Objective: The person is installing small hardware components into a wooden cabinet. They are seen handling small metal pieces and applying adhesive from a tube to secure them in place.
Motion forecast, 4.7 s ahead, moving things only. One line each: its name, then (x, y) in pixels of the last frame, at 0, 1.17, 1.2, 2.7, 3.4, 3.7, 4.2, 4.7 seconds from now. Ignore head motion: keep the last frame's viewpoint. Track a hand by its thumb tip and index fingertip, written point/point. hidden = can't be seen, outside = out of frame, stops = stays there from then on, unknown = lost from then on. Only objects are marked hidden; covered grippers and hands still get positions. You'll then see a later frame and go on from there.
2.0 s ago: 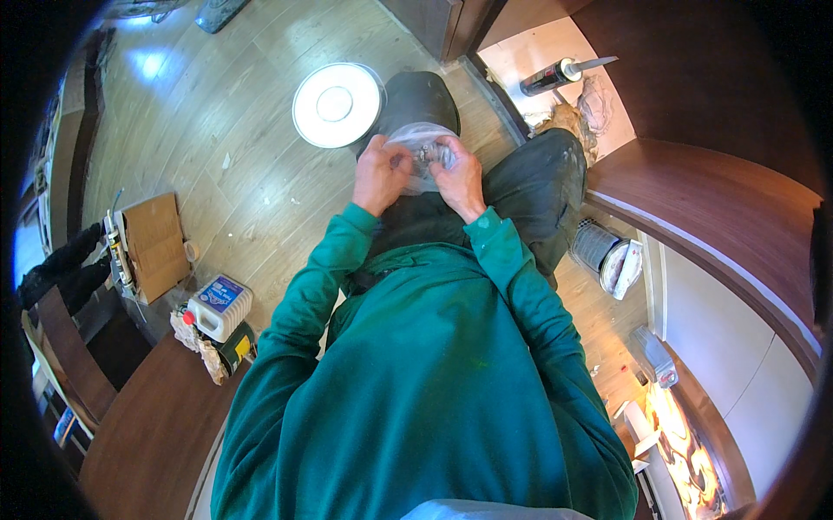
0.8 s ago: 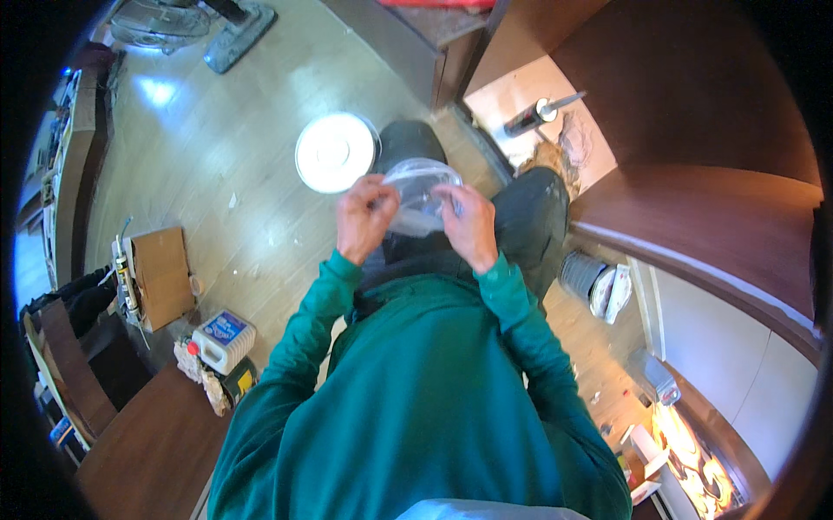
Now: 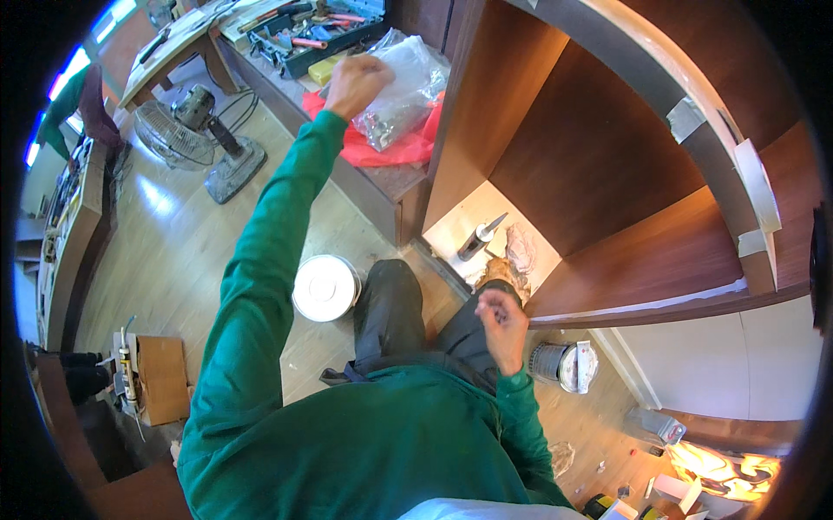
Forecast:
small clear plastic zip bag: (406, 68) (400, 89) stops
small metal hardware piece: (498, 313) (443, 272) (441, 274) (428, 302) (421, 300) (415, 308) (407, 333) (401, 333)
left hand: (378, 84)/(377, 82) (429, 266)/(437, 275) (428, 269)/(436, 277) (421, 307)/(426, 306) (412, 302)/(416, 302) (409, 310)/(416, 316) (400, 333)/(408, 337) (398, 330)/(401, 342)
right hand: (478, 306)/(481, 294) (447, 282)/(447, 271) (445, 284)/(446, 273) (433, 310)/(434, 299) (430, 303)/(426, 292) (423, 319)/(425, 306) (412, 337)/(413, 328) (407, 338)/(406, 330)

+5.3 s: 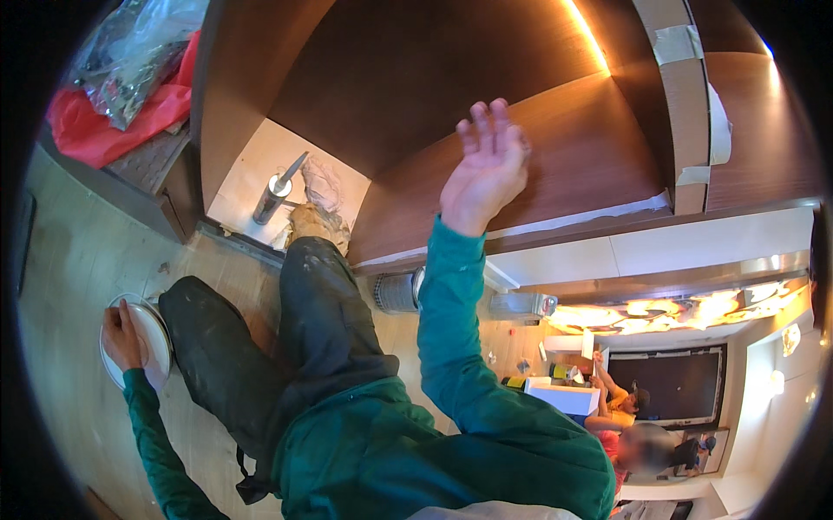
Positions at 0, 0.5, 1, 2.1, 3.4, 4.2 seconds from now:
left hand: (118, 300)/(120, 313) (145, 302)/(130, 289) (89, 280)/(83, 282) outside outside outside
right hand: (516, 128)/(510, 121) (534, 107)/(533, 105) (493, 10)/(492, 7) outside (585, 28)/(585, 27) outside

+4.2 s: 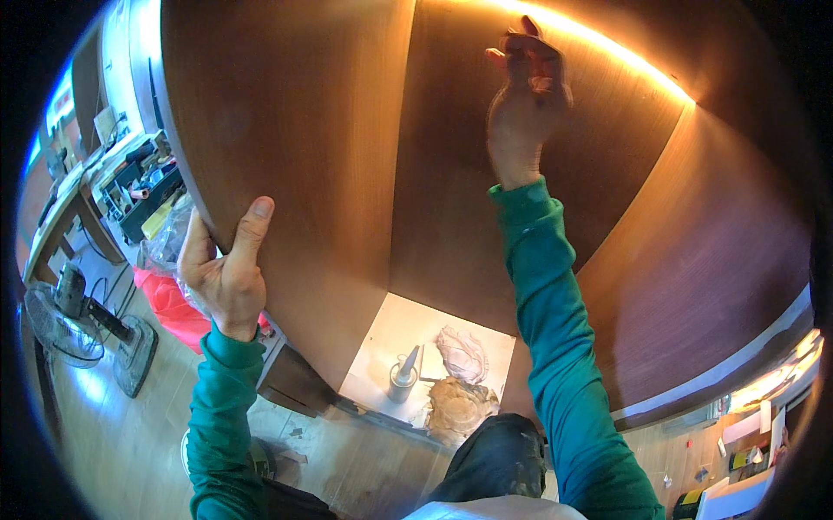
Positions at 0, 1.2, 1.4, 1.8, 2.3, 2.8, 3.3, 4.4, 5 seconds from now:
small metal hardware piece: hidden (228, 50) (328, 36) (436, 43) hidden hidden hidden hidden hidden
left hand: (257, 203)/(240, 180) (271, 200)/(255, 185) (270, 205)/(251, 181) (279, 203)/(257, 195) (280, 207)/(251, 176) (274, 216)/(251, 184) (267, 218)/(243, 185) (251, 211)/(236, 188) (242, 207)/(240, 189)
right hand: (514, 45)/(514, 36) (246, 57)/(255, 45) (327, 54)/(332, 38) (432, 53)/(441, 43) (453, 24)/(455, 18) (422, 12)/(423, 7) (482, 1)/(485, 3) (597, 57)/(598, 55) (684, 98)/(681, 97)

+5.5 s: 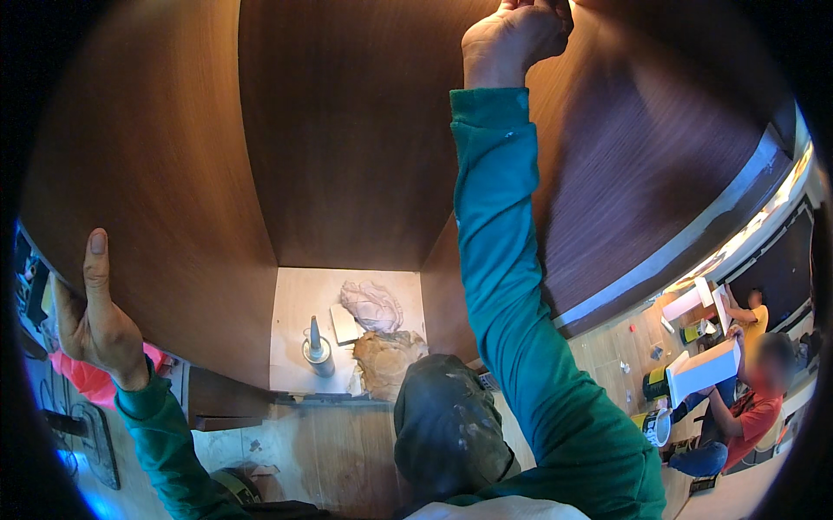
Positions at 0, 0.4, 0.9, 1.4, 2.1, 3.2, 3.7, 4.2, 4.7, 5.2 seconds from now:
small metal hardware piece: hidden hidden hidden hidden (745, 120) (472, 9) (337, 1) outside hidden hidden
left hand: (89, 247)/(82, 228) (90, 246)/(84, 226) (91, 247)/(83, 228) (90, 241)/(81, 222) (95, 240)/(85, 220) (92, 234)/(85, 213) (96, 239)/(88, 230) (109, 240)/(95, 225) stops
right hand: outside outside outside (565, 3)/outside (755, 120)/(739, 95) (479, 20)/(480, 15) (336, 11)/(342, 3) outside unknown

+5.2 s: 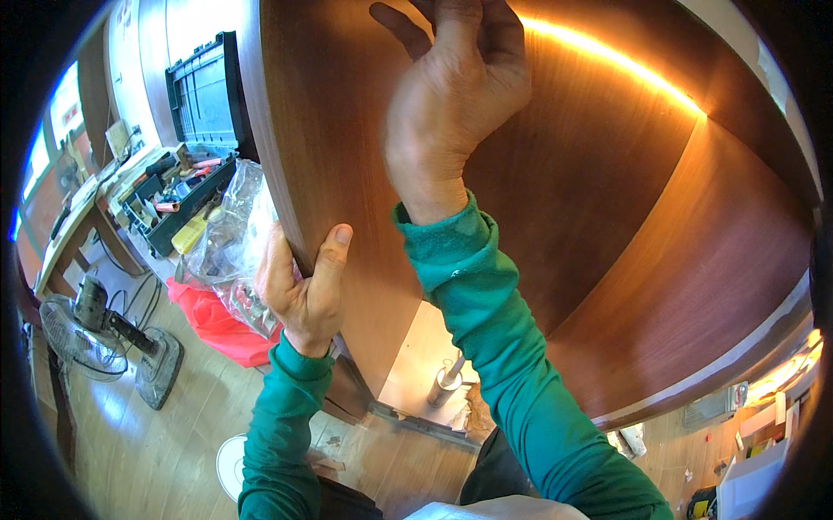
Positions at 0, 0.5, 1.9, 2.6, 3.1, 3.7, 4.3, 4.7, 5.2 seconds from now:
left hand: (335, 229)/(320, 211) (332, 227)/(322, 213) (335, 228)/(321, 209) (337, 231)/(320, 218) (339, 228)/(324, 209) (349, 223)/(329, 219) stops
right hand: outside outside outside outside outside outside (488, 26)/(476, 30) outside outside

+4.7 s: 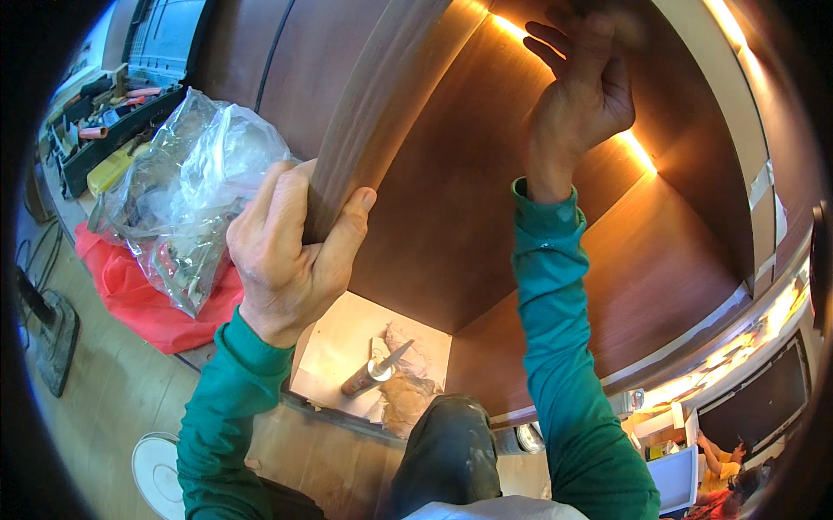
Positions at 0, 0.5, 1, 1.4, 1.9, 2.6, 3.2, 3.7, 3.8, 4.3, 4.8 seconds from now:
left hand: (361, 193)/(338, 178) (360, 193)/(336, 179) (360, 192)/(328, 180) (349, 189)/(316, 191) (344, 185)/(319, 184) (347, 187)/(322, 180) (342, 187)/(320, 180) (381, 288)/(400, 272) (385, 303)/(410, 290) (369, 309)/(385, 301) (354, 312)/(370, 300)
right hand: (607, 13)/(572, 14) (622, 22)/(587, 14) (601, 40)/(583, 21) (608, 40)/(607, 21) (611, 36)/(620, 19) (607, 29)/(615, 19) (568, 26)/(558, 10) (411, 297)/(405, 303) (406, 303)/(401, 313) (403, 306)/(394, 306) (404, 310)/(417, 306)

